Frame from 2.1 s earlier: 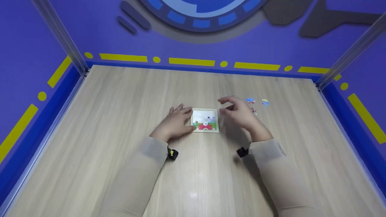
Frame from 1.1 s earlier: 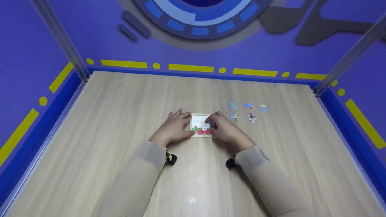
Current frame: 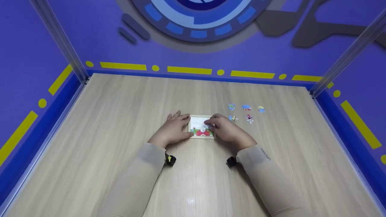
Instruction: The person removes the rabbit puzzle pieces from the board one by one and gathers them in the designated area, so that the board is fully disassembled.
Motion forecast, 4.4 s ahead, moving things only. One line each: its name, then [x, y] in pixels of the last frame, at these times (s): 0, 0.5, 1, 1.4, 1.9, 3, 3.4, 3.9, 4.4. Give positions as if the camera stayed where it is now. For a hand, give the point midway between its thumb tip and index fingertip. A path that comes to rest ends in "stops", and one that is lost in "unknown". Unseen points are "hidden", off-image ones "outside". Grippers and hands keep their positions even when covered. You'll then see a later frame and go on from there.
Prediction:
pale blue and white puzzle piece: [207, 127] [218, 121] [234, 119] [248, 116] [261, 116] [262, 120] stops
right hand: [209, 127] [220, 122] [238, 120] [252, 116] [263, 116] [265, 120] [250, 115] [215, 116] [203, 123]

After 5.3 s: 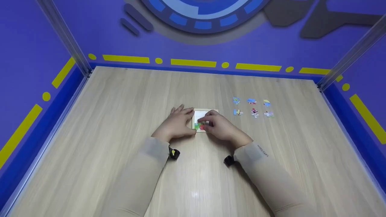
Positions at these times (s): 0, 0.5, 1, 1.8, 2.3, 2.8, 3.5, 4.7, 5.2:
mostly green puzzle piece: [198, 126] [197, 126] [198, 126] [198, 125] [202, 125] [217, 124] [234, 126] hidden hidden
right hand: [203, 126] [203, 126] [203, 126] [202, 126] [206, 126] [221, 125] [237, 128] [233, 123] [211, 119]

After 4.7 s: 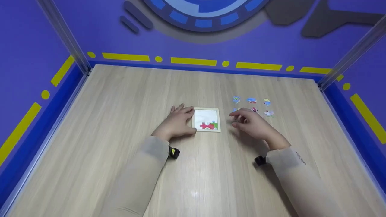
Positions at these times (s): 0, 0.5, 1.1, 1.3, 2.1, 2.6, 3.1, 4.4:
red puzzle piece: [206, 126] [206, 126] [205, 126] [205, 126] [205, 126] [205, 126] [204, 123] [230, 121]
right hand: [233, 122] [211, 118] [207, 126] [207, 128] [207, 127] [206, 128] [205, 125] [232, 123]

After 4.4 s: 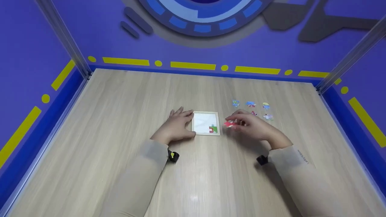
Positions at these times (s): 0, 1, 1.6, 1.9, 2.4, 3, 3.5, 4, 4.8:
red puzzle piece: [229, 124] [253, 125] [256, 129] stops
right hand: [231, 126] [254, 126] [256, 131] [256, 131] [255, 126] [238, 115] [224, 117] [216, 128] [216, 131]

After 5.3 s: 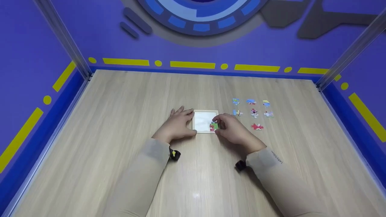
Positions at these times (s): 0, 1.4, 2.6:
green and red corner puzzle piece: [214, 126] [237, 122] [271, 125]
right hand: [217, 129] [240, 124] [275, 129]

